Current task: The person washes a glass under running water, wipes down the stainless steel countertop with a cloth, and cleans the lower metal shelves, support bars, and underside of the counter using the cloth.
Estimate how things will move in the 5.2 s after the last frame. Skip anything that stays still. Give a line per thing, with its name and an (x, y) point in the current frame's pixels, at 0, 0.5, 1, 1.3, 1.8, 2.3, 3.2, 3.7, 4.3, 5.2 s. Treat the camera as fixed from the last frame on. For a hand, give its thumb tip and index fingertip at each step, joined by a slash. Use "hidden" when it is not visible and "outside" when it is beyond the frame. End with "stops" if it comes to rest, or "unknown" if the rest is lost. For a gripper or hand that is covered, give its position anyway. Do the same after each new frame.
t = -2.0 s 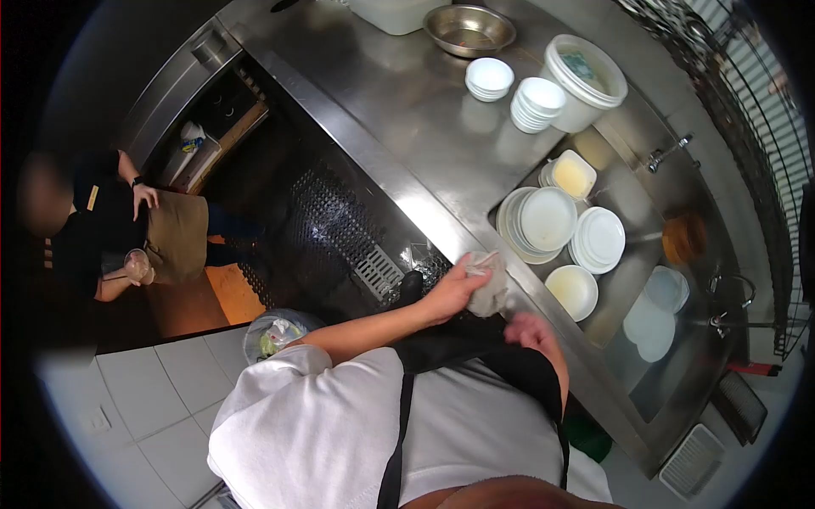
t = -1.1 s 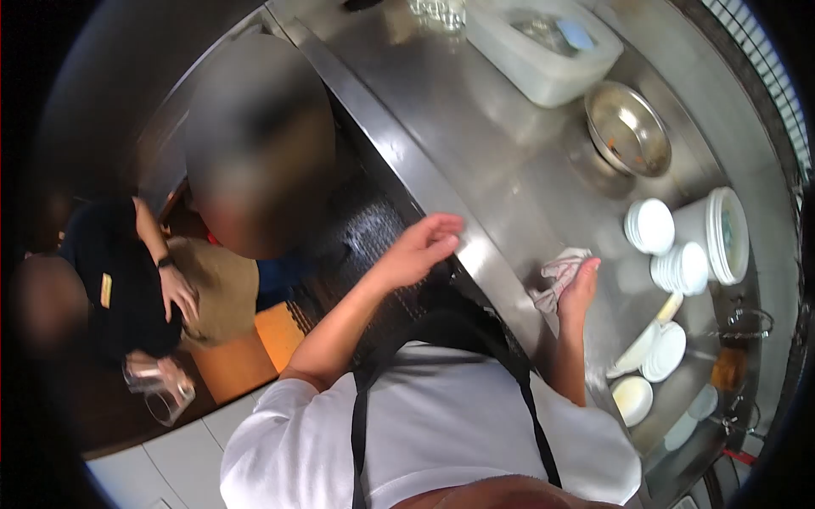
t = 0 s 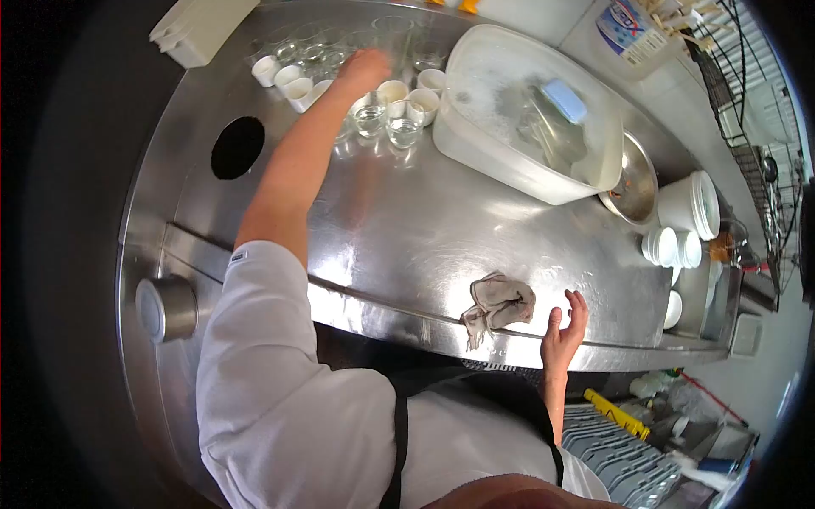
tall clear drinking glass: (392, 45) (421, 42) (656, 362) (673, 346) (701, 293) (698, 259) (698, 274) (700, 274) (694, 287) (683, 358)
left hand: (386, 76)/(382, 67) (395, 52)/(392, 53) (656, 388)/(662, 350) (672, 359)/(672, 326) (713, 283)/(698, 280) (698, 253)/(694, 258) (706, 285)/(698, 272) (702, 287)/(699, 265) (712, 287)/(710, 288) (678, 366)/(683, 348)
right hand: (556, 306)/(569, 294) (610, 352)/(614, 340) (628, 394)/(644, 341) (675, 360)/(677, 343) (712, 224)/(715, 222) (700, 270)/(700, 261) (711, 256)/(701, 260) (711, 255)/(706, 255) (698, 263)/(695, 264) (713, 238)/(717, 226)

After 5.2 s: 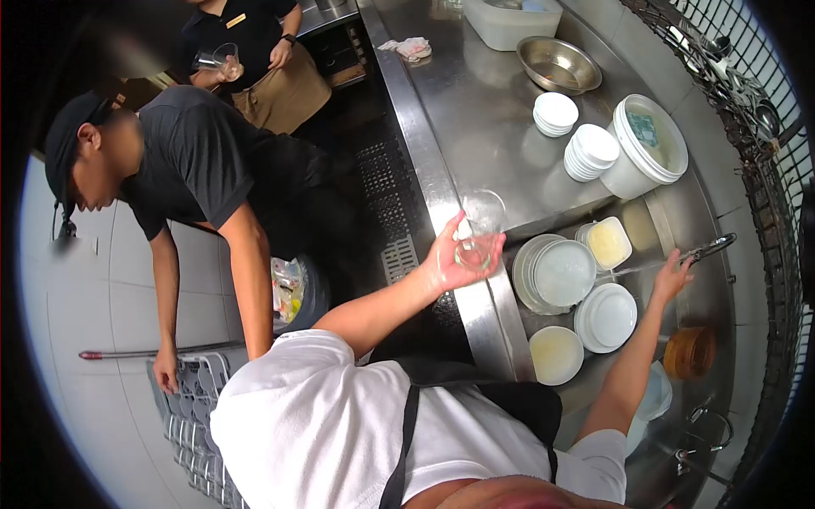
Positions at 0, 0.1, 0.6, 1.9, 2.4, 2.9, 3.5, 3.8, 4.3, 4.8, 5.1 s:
white cleaning cloth: (409, 48) (409, 48) (409, 48) (409, 48) (409, 48) (418, 48) (417, 73) (493, 77) (518, 166) (541, 392) (536, 391)
tall clear drinking glass: (479, 232) (460, 208) (343, 105) hidden hidden hidden hidden hidden hidden hidden hidden
left hand: (458, 209)/(496, 231) (439, 190)/(481, 205) (331, 105)/(348, 96) (378, 146)/(372, 160) (375, 170)/(358, 160) (429, 43)/(415, 36) (413, 29)/(415, 25) (368, 45)/(365, 45) (361, 123)/(353, 127) (378, 116)/(373, 120) (372, 117)/(367, 120)
right hand: (675, 249)/(693, 261) (675, 265)/(695, 275) (646, 391)/(653, 387) (645, 408)/(651, 402) (659, 323)/(656, 295) (569, 160)/(555, 150) (403, 72)/(409, 65) (470, 70)/(486, 71) (488, 151)/(513, 156) (560, 382)/(553, 397) (548, 362)/(541, 388)

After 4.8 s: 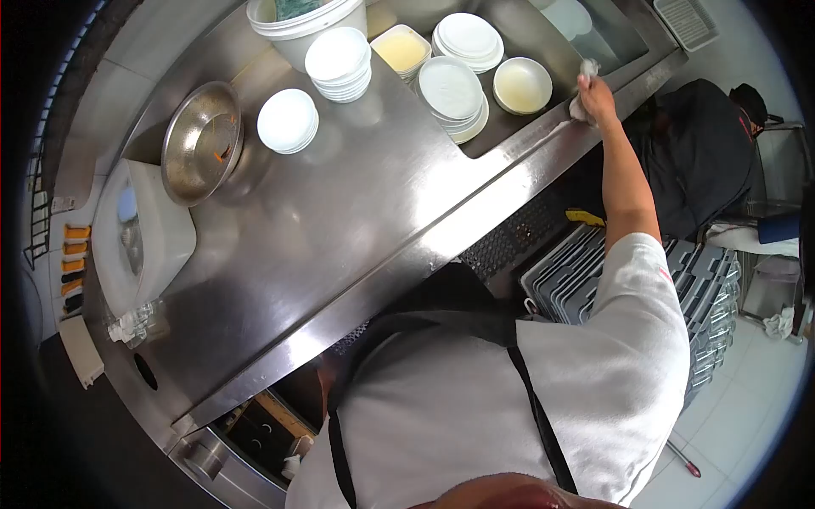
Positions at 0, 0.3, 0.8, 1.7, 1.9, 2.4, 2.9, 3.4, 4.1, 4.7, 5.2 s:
white cleaning cloth: (585, 92) (585, 96) (378, 234) (376, 276) (281, 348) (210, 407) (260, 319) (180, 388) (152, 372) (159, 381) (166, 411)
left hand: (326, 354)/(331, 358) (330, 360)/(333, 364) (302, 373)/(306, 373) (272, 418)/(271, 413) (258, 426)/(253, 418) (205, 433)/(196, 427) (183, 412)/(171, 409) (182, 408)/(170, 406) (181, 409)/(168, 407) (180, 410)/(168, 409) (178, 413)/(166, 413)
right hand: (579, 76)/(585, 80) (564, 90)/(580, 92) (360, 262)/(377, 235) (356, 298)/(365, 279) (282, 369)/(278, 353) (222, 414)/(208, 408) (254, 338)/(269, 321) (187, 394)/(182, 387) (160, 374)/(153, 372) (169, 386)/(162, 383) (179, 417)/(172, 415)

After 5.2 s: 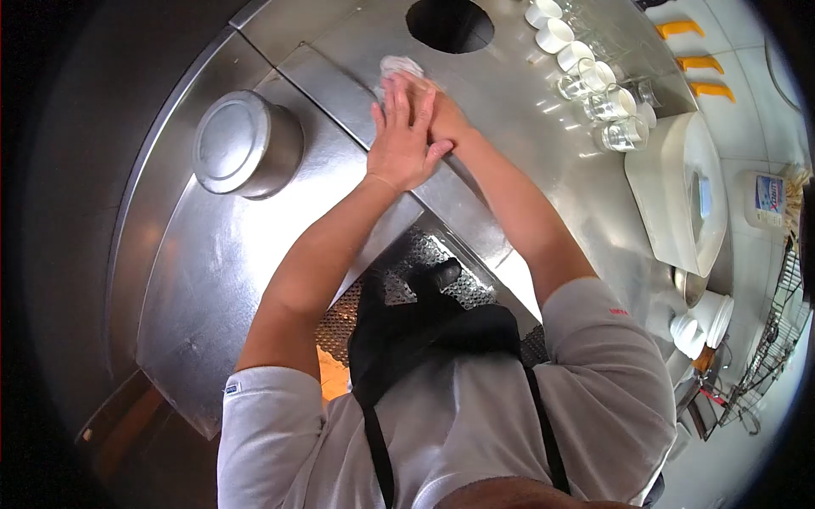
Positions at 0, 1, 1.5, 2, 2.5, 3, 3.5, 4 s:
white cleaning cloth: (400, 69) (346, 26) (529, 153) (609, 317) (602, 339) (610, 370) (620, 373) (635, 414)
left hand: (450, 142)/(430, 89) (452, 144)/(418, 87) (446, 138)/(429, 87) (452, 138)/(438, 92) (455, 141)/(436, 92) (453, 140)/(435, 94) (460, 159)/(438, 112) (571, 284)/(574, 251)
right hand: (401, 113)/(390, 84) (350, 35)/(351, 14) (520, 170)/(543, 146) (616, 319)/(622, 314) (588, 342)/(602, 339) (604, 357)/(617, 362) (612, 370)/(623, 367) (639, 408)/(642, 407)

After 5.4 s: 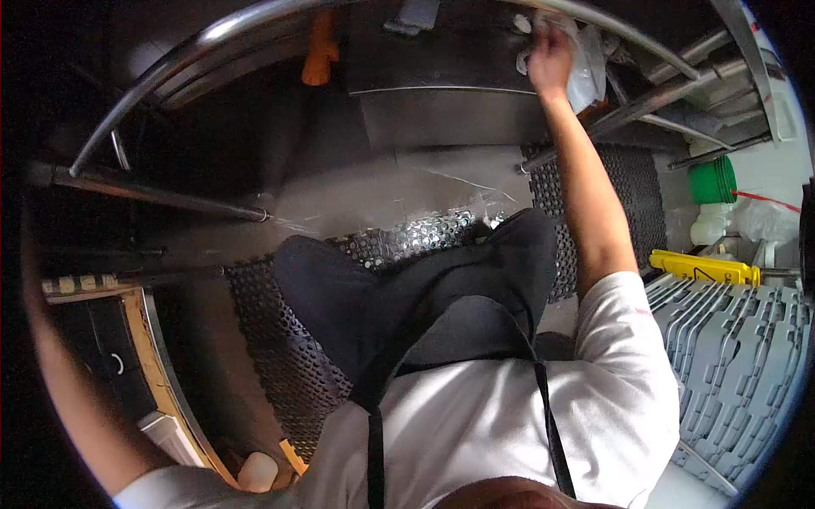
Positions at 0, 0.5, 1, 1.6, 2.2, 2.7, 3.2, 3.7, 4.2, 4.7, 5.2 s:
white cleaning cloth: (548, 32) (505, 59) (505, 59) (505, 59) (505, 59) (505, 59) (505, 59) (398, 33) (455, 49) (435, 46) (434, 40)
stack of blue-gray sponges: (414, 15) (414, 15) (414, 15) (414, 15) (401, 25) (509, 15) (525, 35) (549, 41) stops
right hand: (531, 30)/(536, 22) (381, 20)/outside (402, 8)/outside (428, 10)/outside (399, 16)/outside (494, 26)/(501, 21) (511, 44)/(523, 29) (380, 57)/(377, 39) (433, 57)/(436, 47) (404, 63)/(408, 42) (447, 53)/(460, 40)

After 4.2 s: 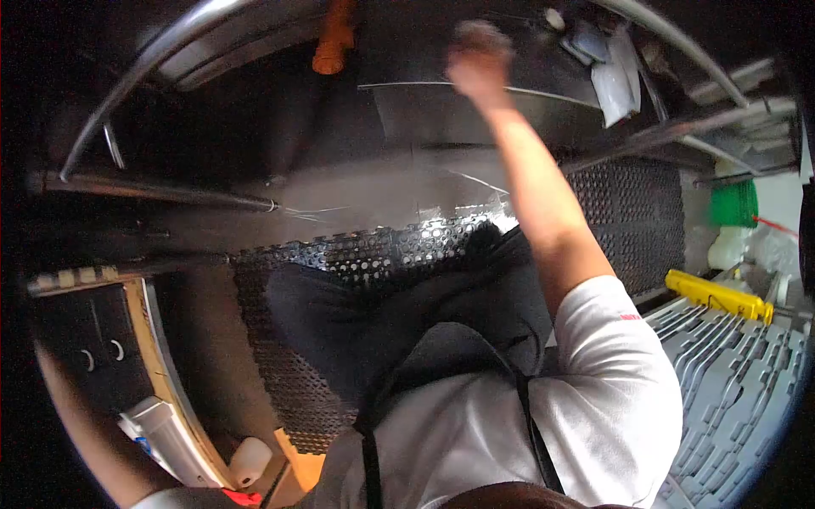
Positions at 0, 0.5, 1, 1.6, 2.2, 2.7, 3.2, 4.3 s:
white cleaning cloth: (481, 43) (458, 38) (456, 32) (454, 23) (460, 40) outside (485, 43) (331, 104)
right hand: (456, 51)/(460, 39) (423, 56)/(428, 32) (472, 46)/(487, 33) (459, 41)/(474, 16) (452, 66)/(464, 51) (388, 20)/(391, 12) (478, 68)/(476, 51) (358, 63)/(362, 76)

